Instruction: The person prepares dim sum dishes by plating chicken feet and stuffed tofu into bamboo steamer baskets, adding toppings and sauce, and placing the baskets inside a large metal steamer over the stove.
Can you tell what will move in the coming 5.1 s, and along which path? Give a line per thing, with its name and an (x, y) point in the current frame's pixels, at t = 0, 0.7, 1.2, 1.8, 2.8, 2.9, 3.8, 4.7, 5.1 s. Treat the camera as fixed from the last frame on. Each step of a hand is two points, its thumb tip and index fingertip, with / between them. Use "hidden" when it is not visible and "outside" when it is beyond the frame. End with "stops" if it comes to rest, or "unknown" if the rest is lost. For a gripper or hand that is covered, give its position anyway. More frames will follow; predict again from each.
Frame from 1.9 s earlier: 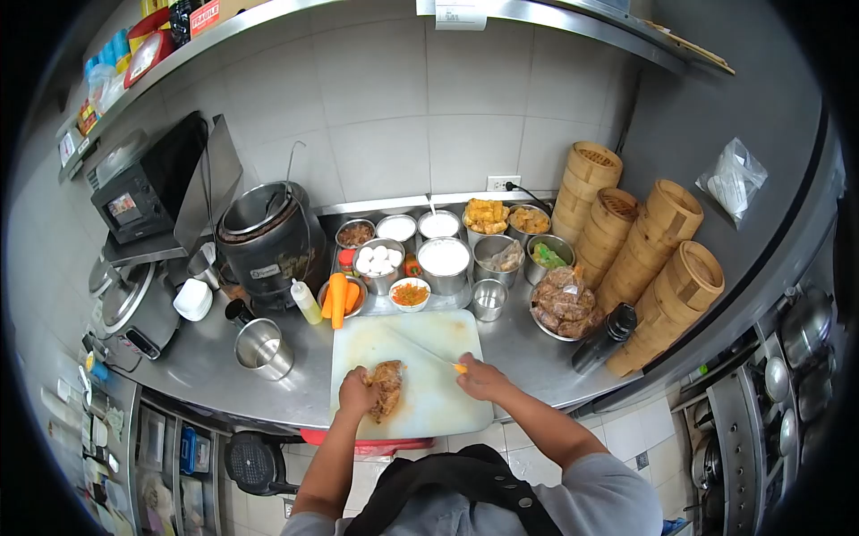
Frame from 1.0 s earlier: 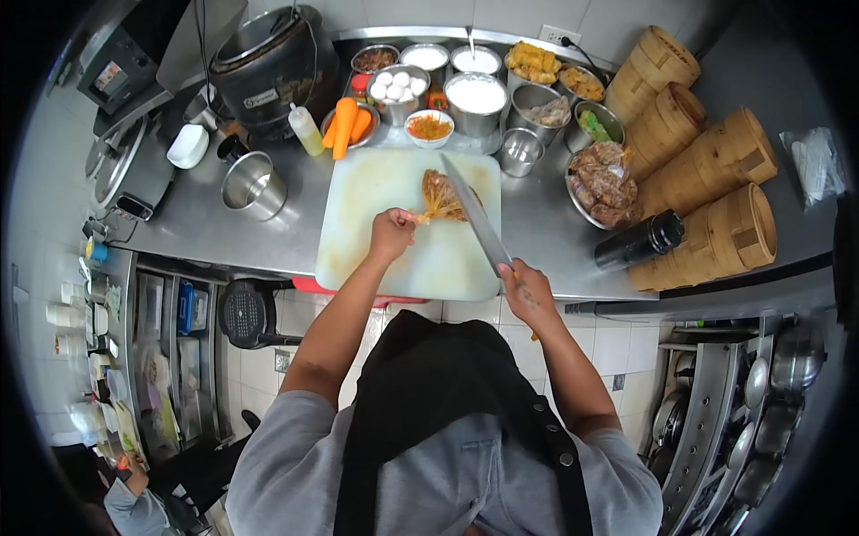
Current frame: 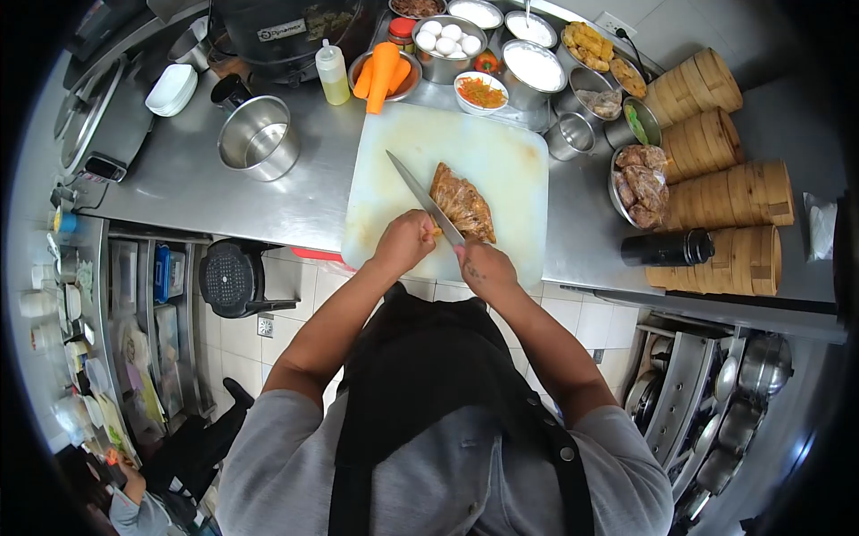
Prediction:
chef's knife with orange handle: (432, 208) (491, 173) (500, 172) stops
bamboo steamer basket: (715, 80) (715, 80) (715, 80) (715, 80) (723, 90) (718, 77) (308, 208) hidden hidden
left hand: (427, 236)/(426, 228) (433, 226)/(433, 221) (582, 249)/(588, 243) (721, 162)/(726, 152) (739, 122)/(746, 113) (737, 120)/(747, 112) (282, 259)/(280, 243) (571, 408)/(580, 407) (554, 511)/(559, 517)
right hand: (459, 249)/(470, 252) (511, 200)/(521, 190) (576, 319)/(569, 320) (569, 335)/(568, 336) (574, 380)/(573, 381) (575, 379)/(573, 379) (497, 386)/(500, 385) outside outside

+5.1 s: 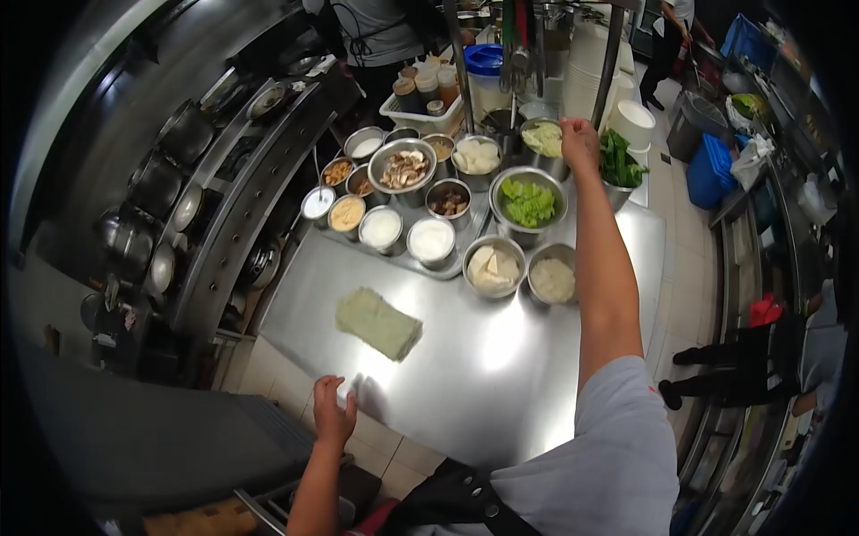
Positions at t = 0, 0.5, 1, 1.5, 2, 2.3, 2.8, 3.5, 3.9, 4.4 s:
small white dish: hidden hidden hidden (535, 108) (537, 104) (538, 101) (569, 109) (291, 520) outside outside
small white dish: hidden hidden hidden hidden hidden hidden (575, 113) (307, 498) outside outside
left hand: (351, 395)/(342, 382) (375, 361)/(366, 347) (372, 359)/(365, 348) (372, 360)/(365, 348) (371, 361)/(364, 347) (371, 361)/(363, 346) (373, 361)/(360, 348) outside/(282, 529) outside outside
right hand: (560, 118)/(565, 124) (545, 105)/(550, 106) (546, 114)/(550, 115) (543, 109)/(551, 110) (542, 103)/(548, 96) (550, 88)/(556, 86) (590, 98)/(597, 93) (281, 532)/(268, 506) outside outside

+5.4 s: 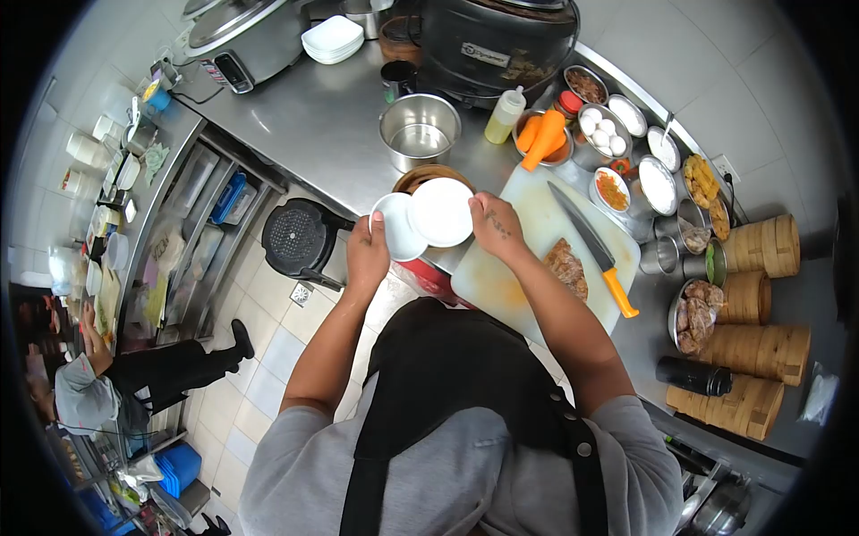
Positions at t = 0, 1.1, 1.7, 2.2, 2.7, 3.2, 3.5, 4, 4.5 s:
clear plastic food bag: (565, 271) (558, 276) (569, 276) (538, 240) (439, 197) (448, 194) (440, 204) (452, 201) (445, 206)
small white dish: (396, 226) (515, 264) stops
left hand: (379, 212)/(384, 223) (561, 249)/(559, 230) (580, 252)/(568, 257) (537, 217)/(531, 212) (414, 199)/(421, 174) (414, 191)/(428, 171) (410, 195)/(426, 182) (422, 179)/(430, 174) (421, 162)/(421, 162)
right hand: (474, 199)/(473, 207) (566, 311)/(593, 275) (594, 290)/(590, 278) (571, 246)/(560, 238) (457, 208)/(452, 178) (466, 206)/(459, 175) (460, 224)/(450, 196) (462, 209)/(476, 193) (460, 218)/(467, 207)

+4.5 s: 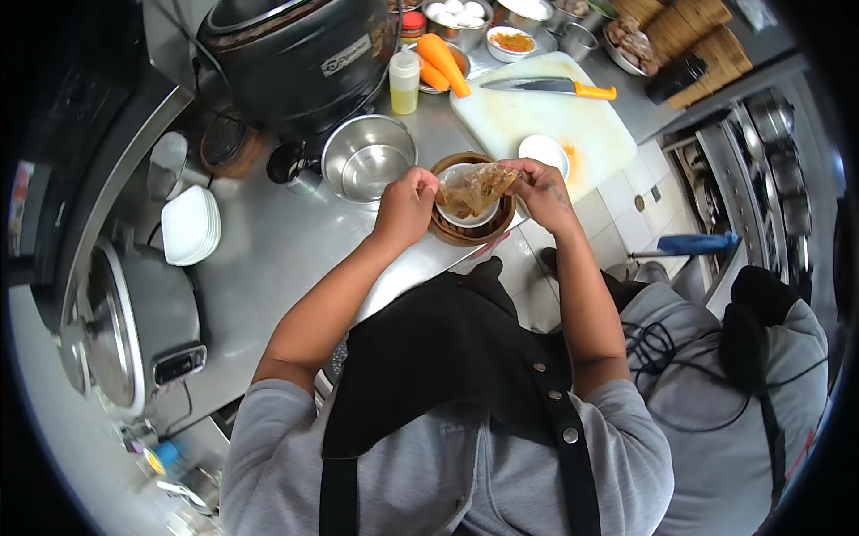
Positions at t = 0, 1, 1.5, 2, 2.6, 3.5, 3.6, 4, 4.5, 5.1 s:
clear plastic food bag: (474, 189) (474, 180) (470, 181) (464, 171) (453, 167) (461, 157) (455, 180) (468, 174) stops
left hand: (433, 187)/(432, 186) (440, 165)/(435, 159) (436, 164)/(436, 162) (440, 164)/(431, 156) (448, 216)/(441, 204) (446, 214)/(439, 198) (445, 215)/(437, 200) (449, 196)/(433, 177) (453, 185)/(452, 165) (460, 194)/(450, 188)
right hand: (509, 180)/(500, 168) (511, 180)/(504, 166) (508, 176)/(502, 169) (507, 179)/(496, 169) (494, 172)/(488, 166) (500, 173)/(490, 164) (498, 181)/(485, 173) (498, 166)/(490, 165) (512, 171)/(499, 162) (503, 179)/(492, 175)

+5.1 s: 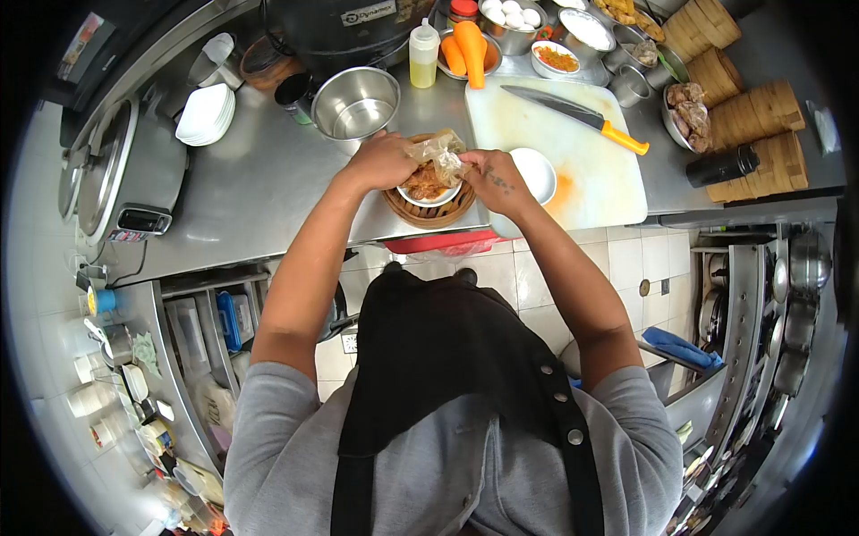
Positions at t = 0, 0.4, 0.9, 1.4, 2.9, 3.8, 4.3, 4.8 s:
clear plastic food bag: (439, 154) (430, 145) (421, 136) (478, 142) hidden hidden hidden hidden
left hand: (414, 166)/(413, 160) (414, 156)/(425, 137) (406, 137)/(418, 131) (390, 155)/(402, 134) (373, 192)/(368, 186) (391, 176)/(387, 173) (445, 202)/(440, 200) (447, 205)/(442, 205)
right hand: (464, 169)/(458, 162) (458, 158)/(465, 162) (434, 156)/(437, 139) (486, 158)/(487, 136) (634, 222)/(629, 224) (474, 159)/(466, 156) (475, 170)/(469, 161) (467, 173)/(463, 165)

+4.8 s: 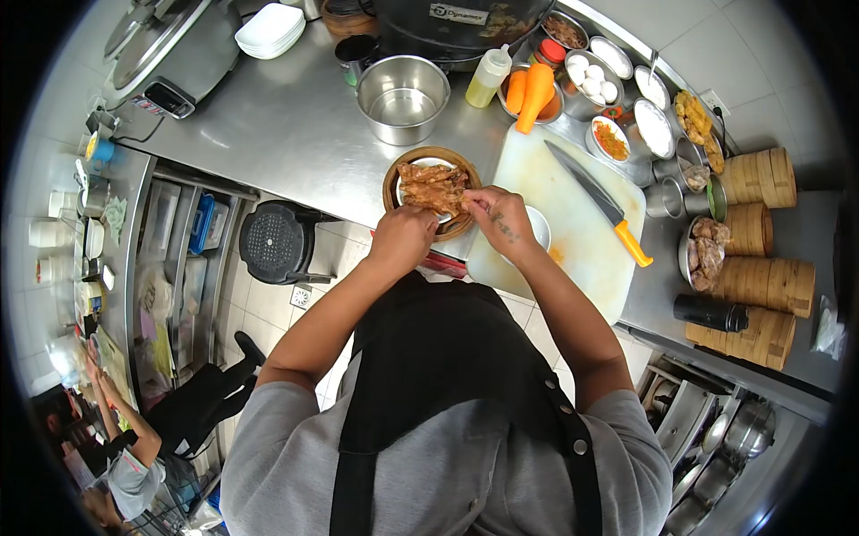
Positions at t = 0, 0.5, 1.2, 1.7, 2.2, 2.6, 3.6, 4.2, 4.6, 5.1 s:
pinch of sliced orange chili: hidden hidden hidden (601, 135) (620, 131) (580, 113) (445, 176) stops
left hand: (435, 227)/(431, 224) (383, 195)/(382, 190) (389, 199)/(385, 191) (407, 190)/(400, 184) (414, 187)/(402, 181) (388, 188)/(382, 183) (349, 206)/(347, 202) (347, 215)/(344, 214) (340, 207)/(338, 205) (334, 207)/(333, 208)
right hand: (468, 207)/(468, 197) (489, 202)/(493, 187) (612, 132)/(610, 132) (614, 137)/(615, 135) (626, 131)/(625, 131) (589, 116)/(587, 108) (611, 146)/(614, 140) (629, 133)/(628, 134) (626, 141)/(627, 141) (633, 130)/(633, 129)

